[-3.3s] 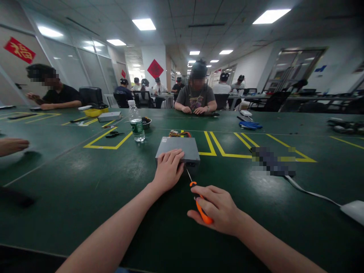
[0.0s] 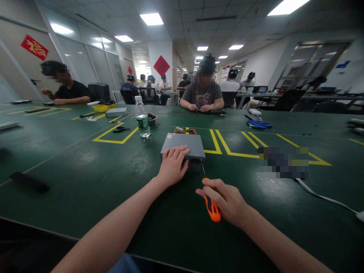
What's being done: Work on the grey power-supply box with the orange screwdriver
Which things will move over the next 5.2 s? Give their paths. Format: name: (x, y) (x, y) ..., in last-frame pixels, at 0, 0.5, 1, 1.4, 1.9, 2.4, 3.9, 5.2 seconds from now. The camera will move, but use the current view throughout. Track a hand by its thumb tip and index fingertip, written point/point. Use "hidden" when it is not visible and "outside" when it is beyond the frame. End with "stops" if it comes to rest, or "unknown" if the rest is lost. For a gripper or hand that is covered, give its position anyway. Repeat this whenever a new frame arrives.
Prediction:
orange and black screwdriver: (209, 194) (207, 193) (214, 194) (215, 194) (208, 196) (210, 195) (208, 194) (194, 194)
right hand: (203, 196)/(201, 191) (202, 210)/(200, 196) (212, 197)/(215, 200) (211, 198)/(217, 204) (206, 195)/(208, 196) (210, 190)/(207, 192) (207, 188)/(204, 186) (195, 186)/(188, 187)

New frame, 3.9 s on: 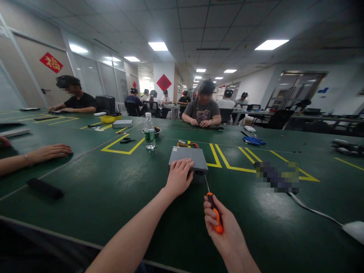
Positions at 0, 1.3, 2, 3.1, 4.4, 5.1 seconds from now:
orange and black screwdriver: (213, 203) (201, 203) (204, 201) (195, 203) stops
right hand: (212, 198)/(209, 196) (201, 196)/(196, 196) (199, 192)/(197, 192) (192, 192)/(193, 194) (196, 194)/(193, 192) (196, 194)/(190, 190)

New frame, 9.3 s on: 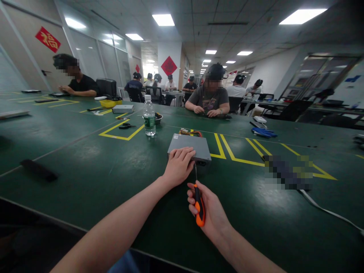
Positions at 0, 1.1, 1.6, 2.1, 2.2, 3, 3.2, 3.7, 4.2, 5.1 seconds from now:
orange and black screwdriver: (198, 196) (198, 196) (197, 195) (202, 197) (208, 198) (213, 201) (214, 200) (213, 203) (210, 192) (216, 193)
left hand: (193, 162)/(196, 153) (194, 162)/(196, 154) (193, 162)/(196, 154) (193, 161)/(196, 154) (193, 162)/(196, 154) (193, 162)/(197, 154) (193, 161)/(197, 153) (208, 179)/(215, 178) (206, 175)/(214, 175) (195, 162)/(197, 152)
right hand: (195, 182)/(190, 185) (196, 184)/(189, 186) (198, 184)/(187, 186) (202, 184)/(195, 191) (207, 186)/(200, 193) (210, 189)/(206, 194) (210, 188)/(207, 193) (208, 185)/(202, 193) (216, 226)/(201, 217) (216, 219)/(211, 204)

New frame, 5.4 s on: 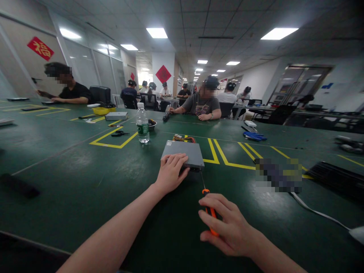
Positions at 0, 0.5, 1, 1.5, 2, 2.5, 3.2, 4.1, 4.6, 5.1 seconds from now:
orange and black screwdriver: (208, 202) (204, 205) (203, 205) (200, 204) (196, 205) (196, 203) (196, 202) (194, 202) (189, 203) (191, 202)
right hand: (205, 236)/(202, 219) (199, 234)/(204, 224) (196, 233)/(196, 218) (195, 234)/(190, 216) (195, 238)/(192, 223) (196, 230)/(192, 217) (197, 230)/(192, 215) (197, 236)/(186, 212) (189, 240)/(182, 212) (189, 239)/(182, 214)

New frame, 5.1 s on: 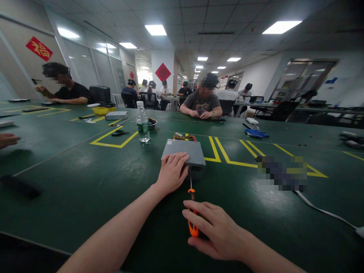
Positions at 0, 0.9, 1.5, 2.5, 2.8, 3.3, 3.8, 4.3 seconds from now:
orange and black screwdriver: (192, 202) (192, 204) (191, 204) (196, 202) (195, 202) (199, 206) (214, 205) (214, 202)
right hand: (191, 240)/(184, 215) (186, 238)/(189, 222) (188, 239)/(183, 218) (195, 231)/(192, 216) (197, 219)/(188, 211) (201, 213)/(192, 211) (212, 216)/(206, 212) (215, 213)/(209, 211)

